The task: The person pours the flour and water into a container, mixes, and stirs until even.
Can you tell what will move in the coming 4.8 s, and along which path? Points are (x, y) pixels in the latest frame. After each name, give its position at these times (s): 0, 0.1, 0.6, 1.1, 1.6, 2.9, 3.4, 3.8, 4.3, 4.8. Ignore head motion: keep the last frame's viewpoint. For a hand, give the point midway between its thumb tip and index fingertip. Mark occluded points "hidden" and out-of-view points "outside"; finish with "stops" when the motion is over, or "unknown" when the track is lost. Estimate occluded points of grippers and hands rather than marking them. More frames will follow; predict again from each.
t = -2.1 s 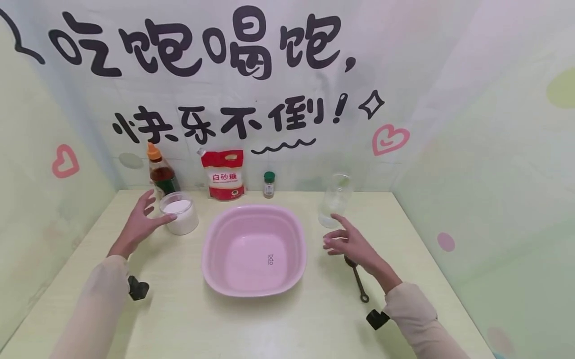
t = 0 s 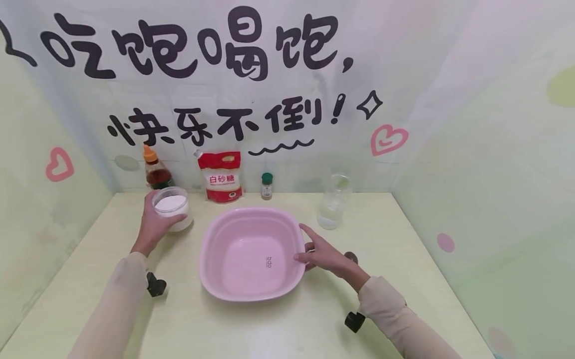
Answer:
clear plastic jar of flour: (173, 208) (173, 207) (176, 199) (190, 197) (207, 202) (235, 215) (234, 218) stops
left hand: (170, 201) (171, 201) (175, 193) (191, 195) (209, 201) (240, 222) (240, 224) (242, 226) stops

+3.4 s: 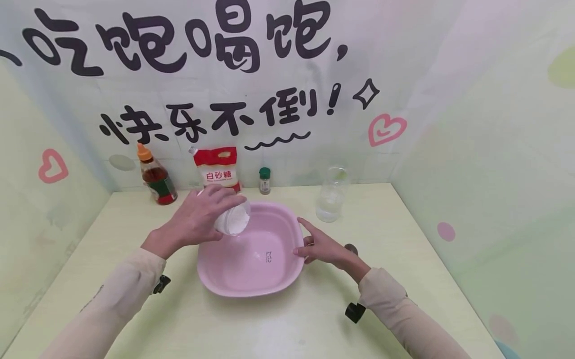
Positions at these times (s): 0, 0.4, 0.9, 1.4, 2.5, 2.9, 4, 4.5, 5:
clear plastic jar of flour: (230, 214) (232, 216) (233, 216) (234, 215) (236, 214) (236, 213) (216, 196) (195, 197) (186, 193)
left hand: (236, 220) (239, 222) (240, 220) (241, 221) (242, 219) (244, 217) (218, 195) (192, 185) (181, 185)

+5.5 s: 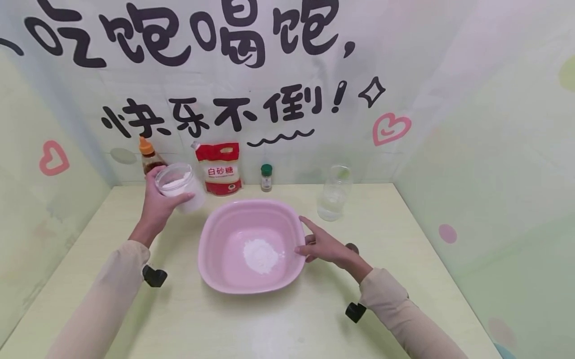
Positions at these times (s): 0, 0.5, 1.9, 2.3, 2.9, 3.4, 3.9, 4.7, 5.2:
clear plastic jar of flour: (181, 188) (174, 200) (168, 207) stops
left hand: (177, 179) (172, 190) (156, 191) (188, 210) (208, 241) stops

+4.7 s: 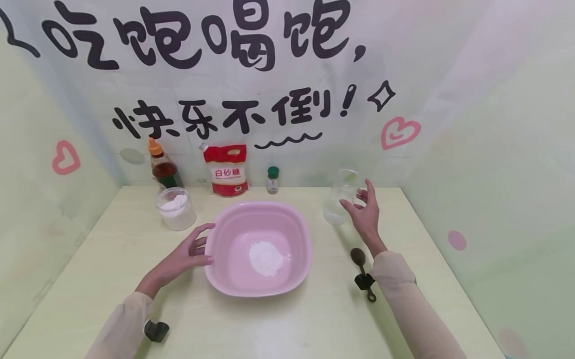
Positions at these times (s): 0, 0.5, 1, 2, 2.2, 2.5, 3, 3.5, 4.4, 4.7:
tall clear glass: (342, 196) (341, 196) (341, 196) (338, 201) (335, 204) (330, 212) (322, 223) (313, 228) (302, 228) (300, 226)
right hand: (357, 190) (350, 188) (347, 187) (340, 190) (337, 194) (329, 205) (319, 217) (310, 225) (298, 226) (297, 225)

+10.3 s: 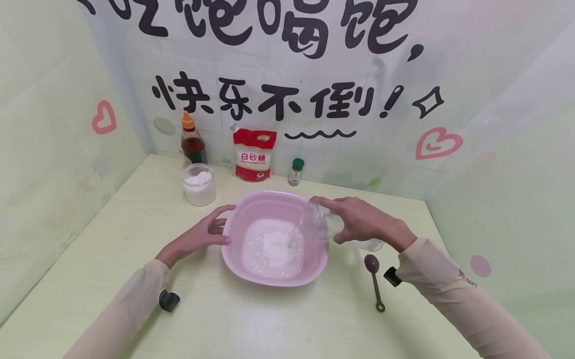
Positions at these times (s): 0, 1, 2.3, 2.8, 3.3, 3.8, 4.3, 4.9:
tall clear glass: (332, 224) (358, 190) (367, 196) stops
right hand: (323, 222) (361, 174) (375, 185) (376, 186) (378, 189) (391, 210) (383, 282) (383, 303)

